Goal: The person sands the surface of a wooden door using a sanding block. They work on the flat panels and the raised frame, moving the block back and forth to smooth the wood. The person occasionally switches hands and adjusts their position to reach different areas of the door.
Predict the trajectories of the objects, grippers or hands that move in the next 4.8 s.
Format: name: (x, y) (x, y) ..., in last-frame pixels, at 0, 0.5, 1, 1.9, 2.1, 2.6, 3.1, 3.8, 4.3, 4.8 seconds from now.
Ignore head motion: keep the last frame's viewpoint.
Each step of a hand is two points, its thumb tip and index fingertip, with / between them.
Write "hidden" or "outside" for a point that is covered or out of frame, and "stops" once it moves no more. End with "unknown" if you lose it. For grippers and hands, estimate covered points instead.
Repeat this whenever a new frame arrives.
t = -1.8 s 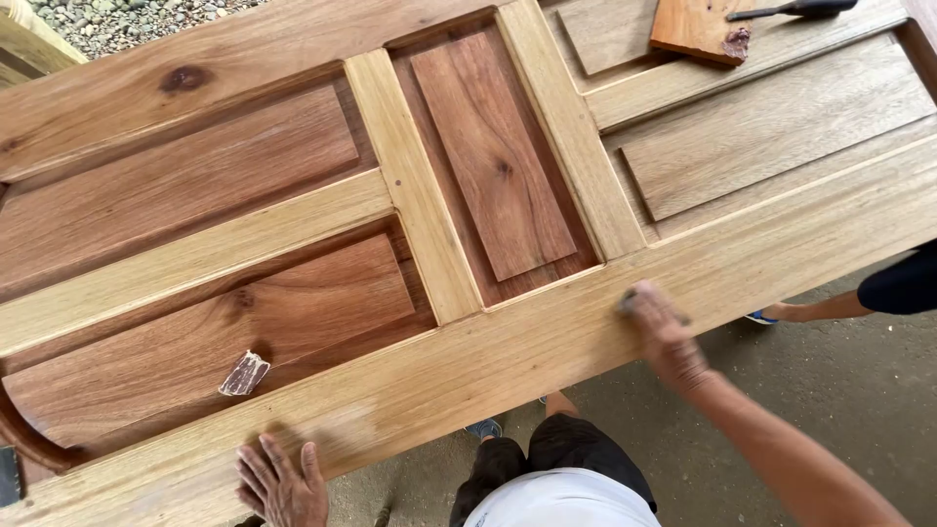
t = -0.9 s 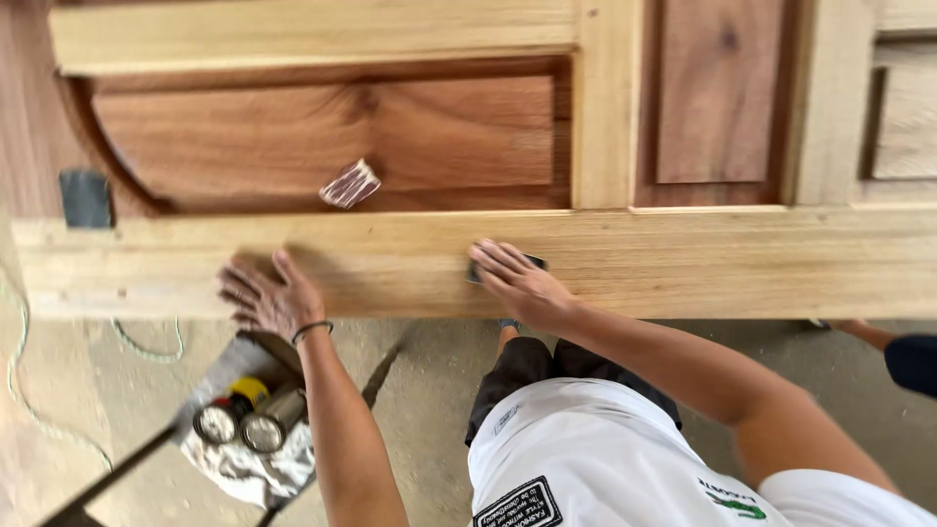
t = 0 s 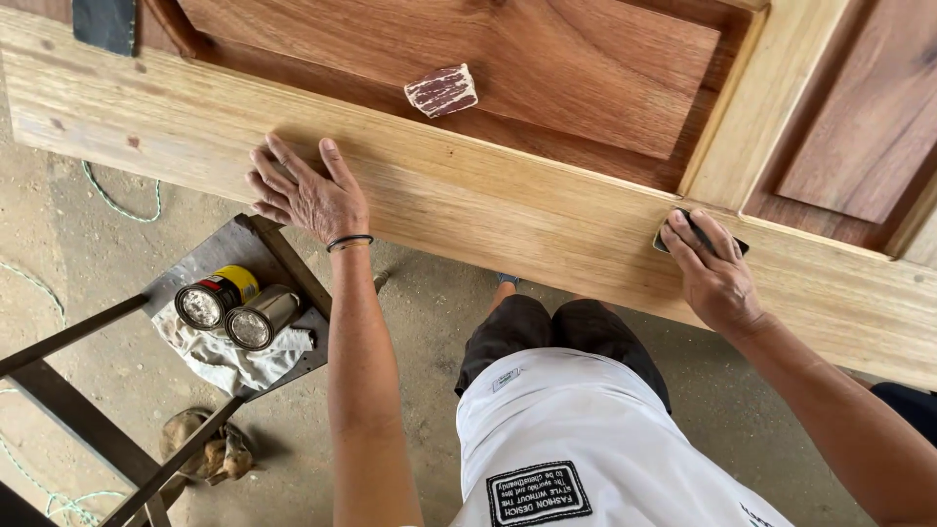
dark folded sandpaper: (698, 240) (595, 201) (556, 190) (686, 217) (700, 229) (581, 210) (660, 250) (604, 243) (742, 299) (712, 294)
left hand: (325, 143)/(269, 138) (330, 138)/(273, 134) (335, 137)/(274, 139) (338, 137)/(277, 134) (329, 141)/(273, 138) (323, 151)/(264, 146) (453, 167)/(404, 132) (446, 190)/(399, 157) (358, 167)/(304, 153) (363, 167)/(309, 149)
right hand: (684, 249)/(657, 226) (566, 214)/(552, 194) (540, 209)/(525, 179) (669, 227)/(658, 194) (677, 238)/(666, 212) (578, 235)/(553, 206) (640, 235)/(656, 244) (581, 260)/(570, 241) (712, 301)/(702, 278) (664, 294)/(664, 271)

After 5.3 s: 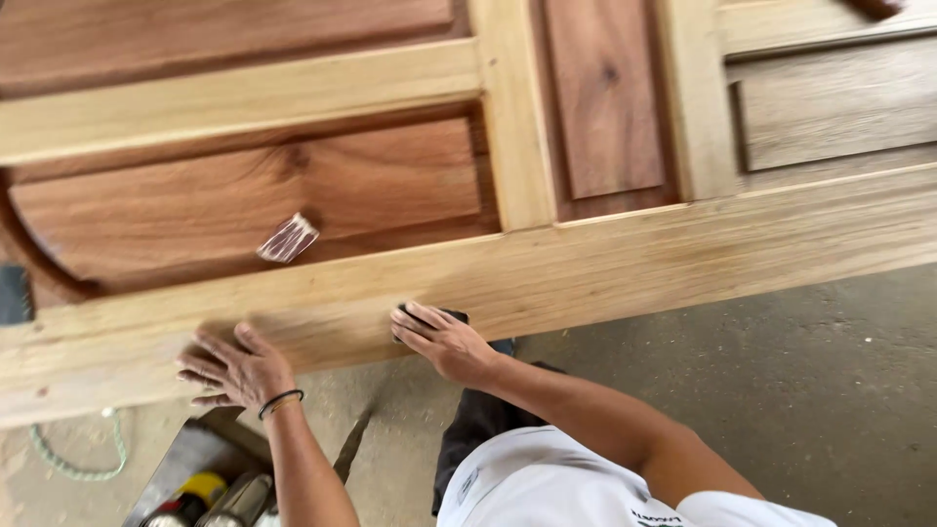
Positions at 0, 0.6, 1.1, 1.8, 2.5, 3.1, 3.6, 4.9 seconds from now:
dark folded sandpaper: (430, 324) (525, 332) (575, 320) (651, 318) (615, 306) (569, 297) (355, 304) (335, 286)
worn maroon sandpaper piece: (288, 239) (288, 239) (288, 239) (288, 239) (288, 239) (288, 239) (288, 239) (237, 177)
left hand: (246, 322)/(202, 325) (436, 320)/(398, 287) (319, 334)/(256, 321) (444, 307)/(416, 273) (435, 326)/(410, 291) (184, 333)/(127, 333) (164, 338)/(110, 341) (197, 208)/(141, 186)
right hand: (421, 344)/(401, 330) (513, 344)/(492, 327) (574, 343)/(533, 322) (621, 331)/(611, 309) (597, 314)/(588, 291) (547, 309)/(532, 293) (350, 323)/(323, 316) (334, 303)/(311, 279)

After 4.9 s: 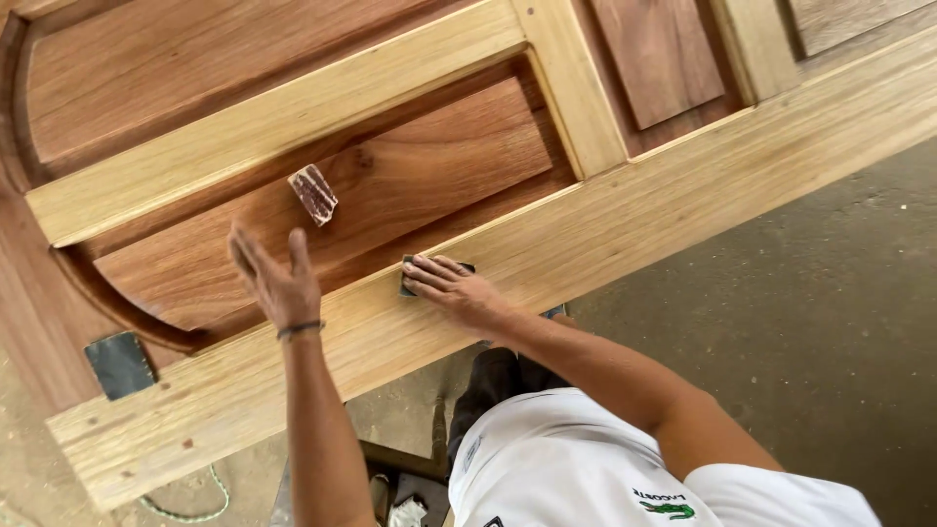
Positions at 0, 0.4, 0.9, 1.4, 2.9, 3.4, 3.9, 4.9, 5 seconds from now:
dark folded sandpaper: (435, 277) (554, 242) (554, 237) (672, 196) (807, 120) (696, 171) (611, 206) (510, 210) (541, 191)
left hand: (298, 232)/(237, 225) (277, 338)/(223, 335) (357, 290)/(310, 283) (591, 225)/(575, 188) (612, 195)/(593, 177) (609, 185)/(599, 174) (577, 202)/(567, 187) (373, 264)/(365, 262) (366, 267)/(357, 265)
right hand: (437, 293)/(412, 275) (537, 240)/(519, 240) (566, 256)/(537, 231) (673, 221)/(670, 181) (798, 126)/(799, 107) (693, 186)/(686, 164) (614, 222)/(600, 201) (512, 219)/(505, 221) (540, 195)/(539, 199)

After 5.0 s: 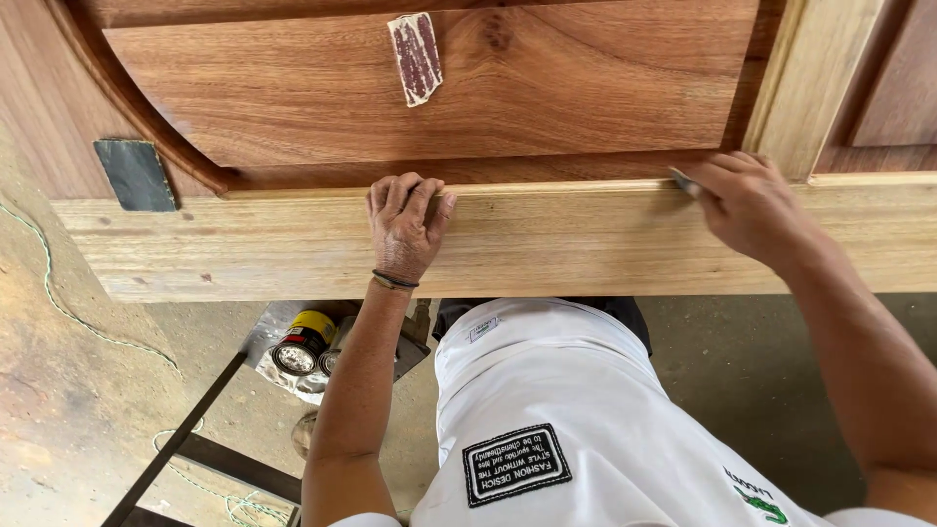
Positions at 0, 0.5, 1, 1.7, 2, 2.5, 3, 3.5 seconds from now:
dark folded sandpaper: (691, 183) (585, 183) (469, 184) (475, 189) (628, 177) (715, 184) (785, 182) (823, 190)
dark gray square sandpaper: (136, 174) (136, 174) (136, 174) (170, 146) (263, 28) outside stops
left hand: (452, 194)/(440, 182) (402, 193)/(393, 187) (228, 190)/(199, 184) (190, 158)/(125, 141) (272, 73)/(172, 33) (554, 150)/(562, 125) (668, 186)/(665, 170) (740, 147)/(737, 154)
right hand: (687, 186)/(682, 191) (587, 193)/(594, 207) (479, 206)/(484, 204) (483, 198)/(490, 204) (618, 192)/(614, 180) (715, 197)/(705, 189) (797, 194)/(786, 186) (841, 183)/(836, 187)

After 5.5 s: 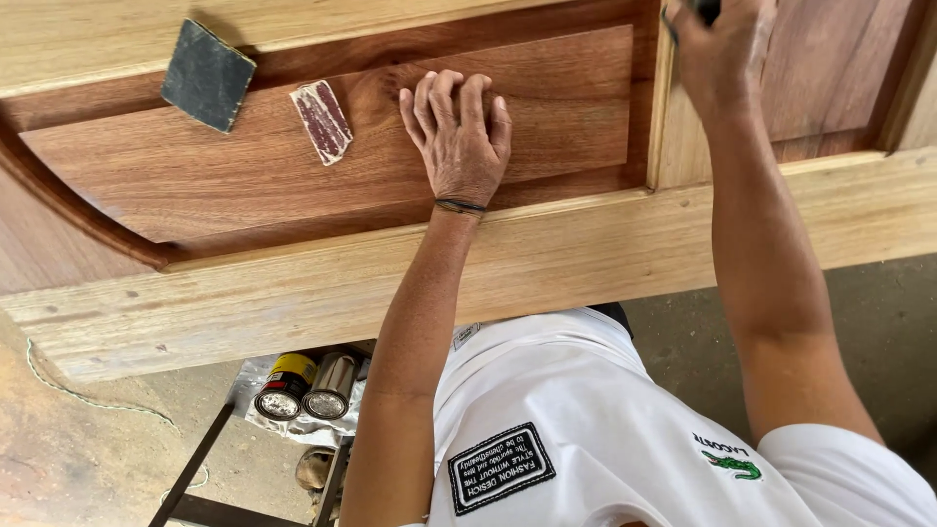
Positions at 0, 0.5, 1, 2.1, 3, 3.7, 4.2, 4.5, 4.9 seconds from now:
dark folded sandpaper: hidden (649, 135) (664, 33) (664, 176) (690, 73) (656, 126) (621, 170) (622, 162) (595, 184)
left hand: (497, 99)/(485, 85) (495, 102)/(483, 88) (498, 101)/(485, 86) (498, 100)/(485, 83) (503, 97)/(489, 83) (533, 105)/(520, 89) (606, 141)/(599, 126) (613, 151)/(612, 143) (593, 143)/(606, 155)

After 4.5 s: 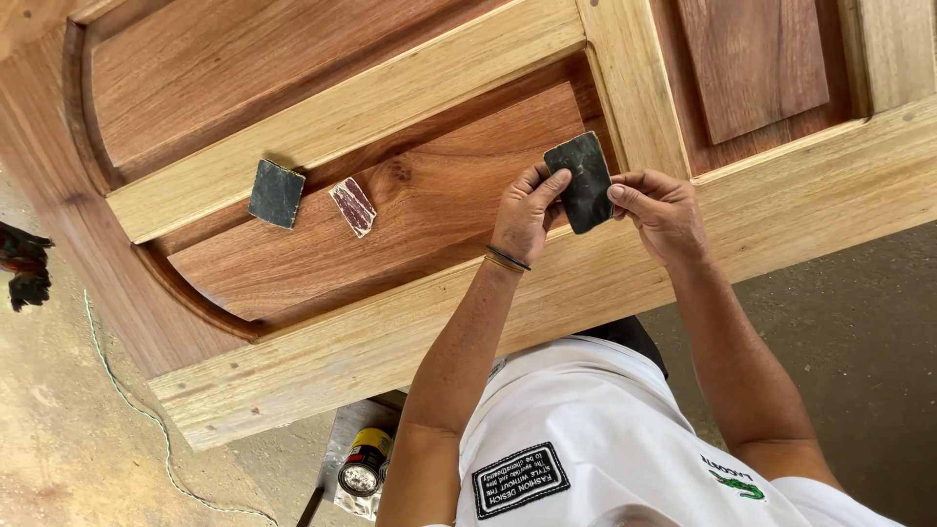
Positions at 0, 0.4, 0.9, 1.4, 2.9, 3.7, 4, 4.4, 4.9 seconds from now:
dark folded sandpaper: (581, 181) (560, 203) (570, 181) (563, 225) (612, 110) (615, 124) (635, 167) (608, 111) (623, 162)
left hand: (571, 175)/(570, 169) (548, 171)/(562, 178) (572, 200)/(562, 178) (577, 228)/(574, 202) (482, 179)/(485, 169) stops
right hand: (607, 186)/(608, 180) (568, 222)/(568, 214) (570, 216)/(565, 212) (587, 220)/(578, 217) (617, 118)/(619, 121) (617, 125)/(622, 124) (627, 181)/(636, 172) (612, 124)/(607, 113) (641, 171)/(628, 168)

